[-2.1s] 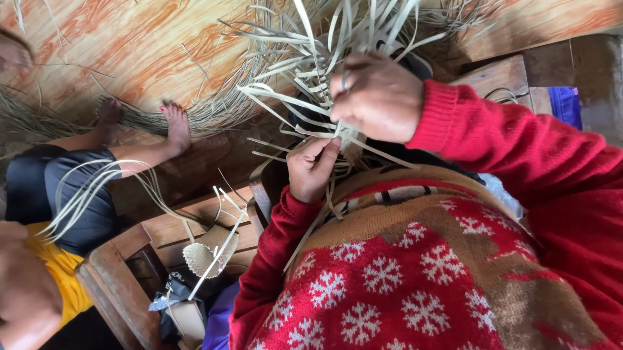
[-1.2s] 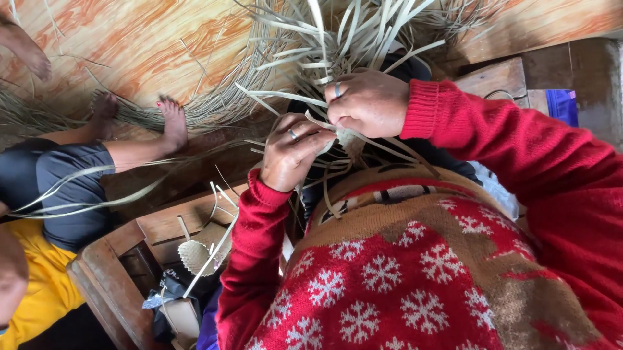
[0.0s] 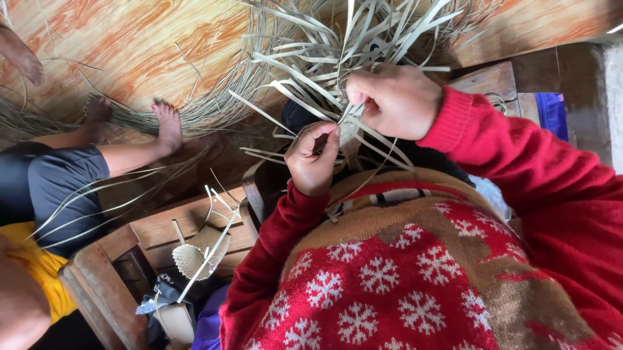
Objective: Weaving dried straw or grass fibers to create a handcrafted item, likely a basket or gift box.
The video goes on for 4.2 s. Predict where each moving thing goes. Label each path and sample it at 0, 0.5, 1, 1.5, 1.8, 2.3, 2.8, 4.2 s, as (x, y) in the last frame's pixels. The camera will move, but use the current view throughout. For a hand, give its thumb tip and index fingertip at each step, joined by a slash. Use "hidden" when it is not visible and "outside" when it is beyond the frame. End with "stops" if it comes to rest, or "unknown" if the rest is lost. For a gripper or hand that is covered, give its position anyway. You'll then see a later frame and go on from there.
left hand: (337, 129)/(335, 127) (336, 130)/(334, 128) (343, 133)/(340, 132) (345, 130)/(343, 139) (336, 129)/(338, 129) (333, 126)/(337, 126) (335, 129)/(339, 126) (338, 122)/(338, 107)
right hand: (365, 98)/(364, 105) (343, 117)/(339, 119) (343, 116)/(351, 124) (333, 125)/(337, 124) (350, 135)/(353, 140) (349, 144)/(355, 138) (337, 120)/(324, 116) (327, 113)/(333, 111)

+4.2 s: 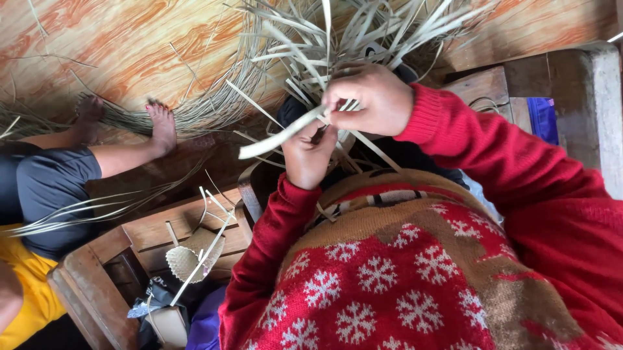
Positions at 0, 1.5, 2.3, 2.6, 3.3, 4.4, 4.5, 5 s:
partly woven straw piece with loose strands: (337, 95) (339, 95) (348, 97) (351, 97) (358, 96) (349, 93) (348, 93) (341, 94)
left hand: (335, 125)/(334, 110) (338, 120)/(337, 105) (352, 117)/(346, 117) (355, 117)/(355, 119) (363, 129)/(364, 134) (352, 114)/(351, 111) (346, 120)/(340, 110) (346, 123)/(345, 118)
right hand: (324, 115)/(330, 113) (340, 107)/(345, 105) (362, 132)/(369, 133) (369, 106)/(361, 108) (368, 132)/(367, 125) (360, 120)/(347, 117) (347, 117)/(341, 113) (346, 120)/(338, 114)

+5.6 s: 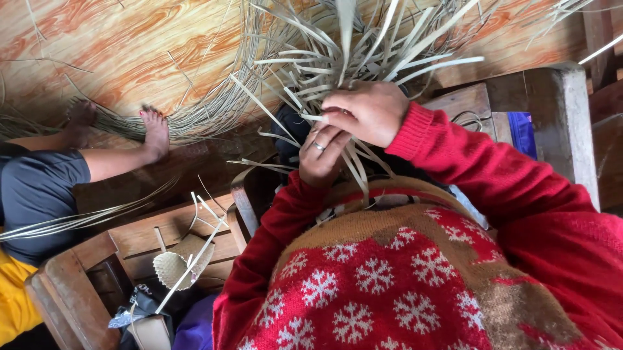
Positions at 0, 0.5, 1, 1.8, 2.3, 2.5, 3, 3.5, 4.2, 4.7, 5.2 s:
partly woven straw piece with loose strands: (339, 95) (341, 90) (343, 94) (334, 112) (337, 104) stops
left hand: (350, 134)/(355, 133) (343, 128)/(350, 127) (343, 127)/(333, 116) (317, 146)/(323, 141) (342, 149)/(342, 148) (333, 145)/(337, 150) (332, 146)/(332, 158) (334, 149)/(340, 149) (337, 143)/(338, 153) (331, 135)/(337, 144) (323, 139)/(333, 144)
right hand: (332, 110)/(324, 108) (327, 118)/(339, 124) (326, 140)/(325, 138) (307, 174)/(309, 170) (332, 136)/(328, 141) (328, 151)/(321, 153) (373, 113)/(371, 117) (331, 143)/(333, 147) (345, 142)/(346, 148) (347, 142)/(347, 139) (344, 152)/(353, 140)

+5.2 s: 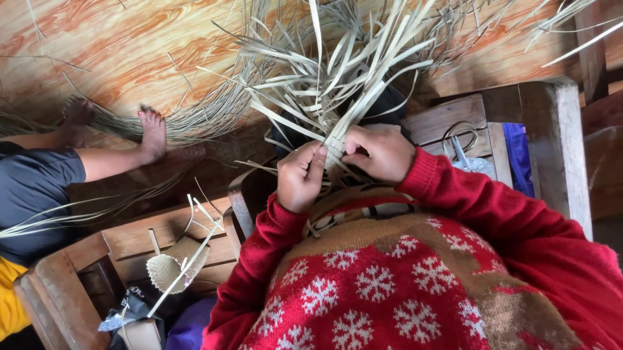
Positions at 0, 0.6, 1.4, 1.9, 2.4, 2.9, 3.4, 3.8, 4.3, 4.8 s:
partly woven straw piece with loose strands: (333, 115) (338, 120) (344, 108) (344, 115) (346, 117) (338, 114) (331, 119) (328, 115) (329, 119) (333, 122)
left hand: (320, 147)/(330, 151) (328, 147)/(332, 149) (343, 151)/(341, 160) (339, 149)/(342, 146) (338, 152)/(337, 149) (337, 149)/(335, 159) (330, 144)/(329, 148) (352, 159)/(317, 141) (319, 153)/(324, 155) (324, 150)/(327, 144)
right hand: (341, 159)/(350, 148) (353, 169)/(353, 170) (353, 139)/(347, 131) (344, 163)/(355, 167) (351, 145)/(345, 151) (331, 138)/(322, 128) (346, 163)/(344, 164) (326, 152)/(329, 139) (331, 142)/(334, 127) (341, 144)/(329, 140)

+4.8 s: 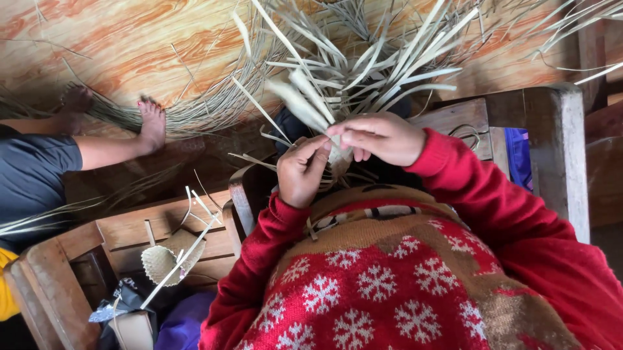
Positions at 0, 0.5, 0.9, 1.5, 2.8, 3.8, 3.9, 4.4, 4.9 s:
left hand: (329, 143)/(332, 137) (331, 148)/(336, 149) (331, 150)/(334, 150) (322, 142)/(323, 135) (330, 143)/(330, 137) (320, 145)/(326, 153) (322, 146)/(327, 152) (324, 144)/(329, 152) (321, 143)/(330, 141)
right hand: (346, 137)/(334, 134) (342, 141)/(334, 119) (338, 145)/(337, 141) (341, 140)/(340, 138) (329, 132)/(312, 119) (334, 117)/(328, 112) (340, 120)/(336, 117) (326, 136)/(313, 130) (330, 129)/(325, 118)

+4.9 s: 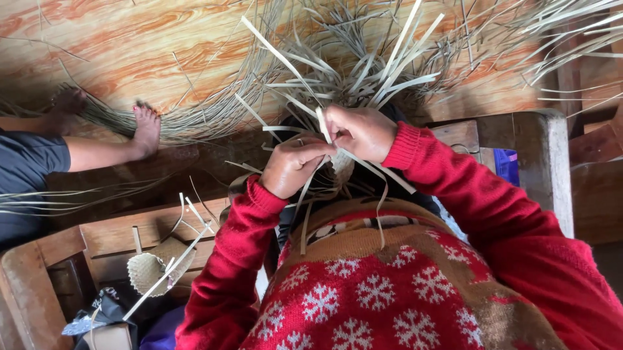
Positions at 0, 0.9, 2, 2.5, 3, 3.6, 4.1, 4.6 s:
partly woven straw piece with loose strands: (343, 117) (345, 117) (348, 119) (347, 122) (351, 121) (351, 124) (360, 103) (317, 109)
left hand: (327, 152)/(337, 151) (340, 144)/(340, 140) (334, 149)/(337, 147) (343, 149)/(343, 149) (348, 156)/(351, 161) (348, 154)/(352, 156) (348, 124)/(361, 123) (303, 137)/(312, 132)
right hand: (336, 140)/(332, 129) (343, 137)/(346, 129) (342, 140)/(342, 138) (344, 146)/(348, 145) (341, 147)/(350, 146) (353, 159)/(353, 164) (371, 127)/(368, 125) (311, 149)/(309, 150)

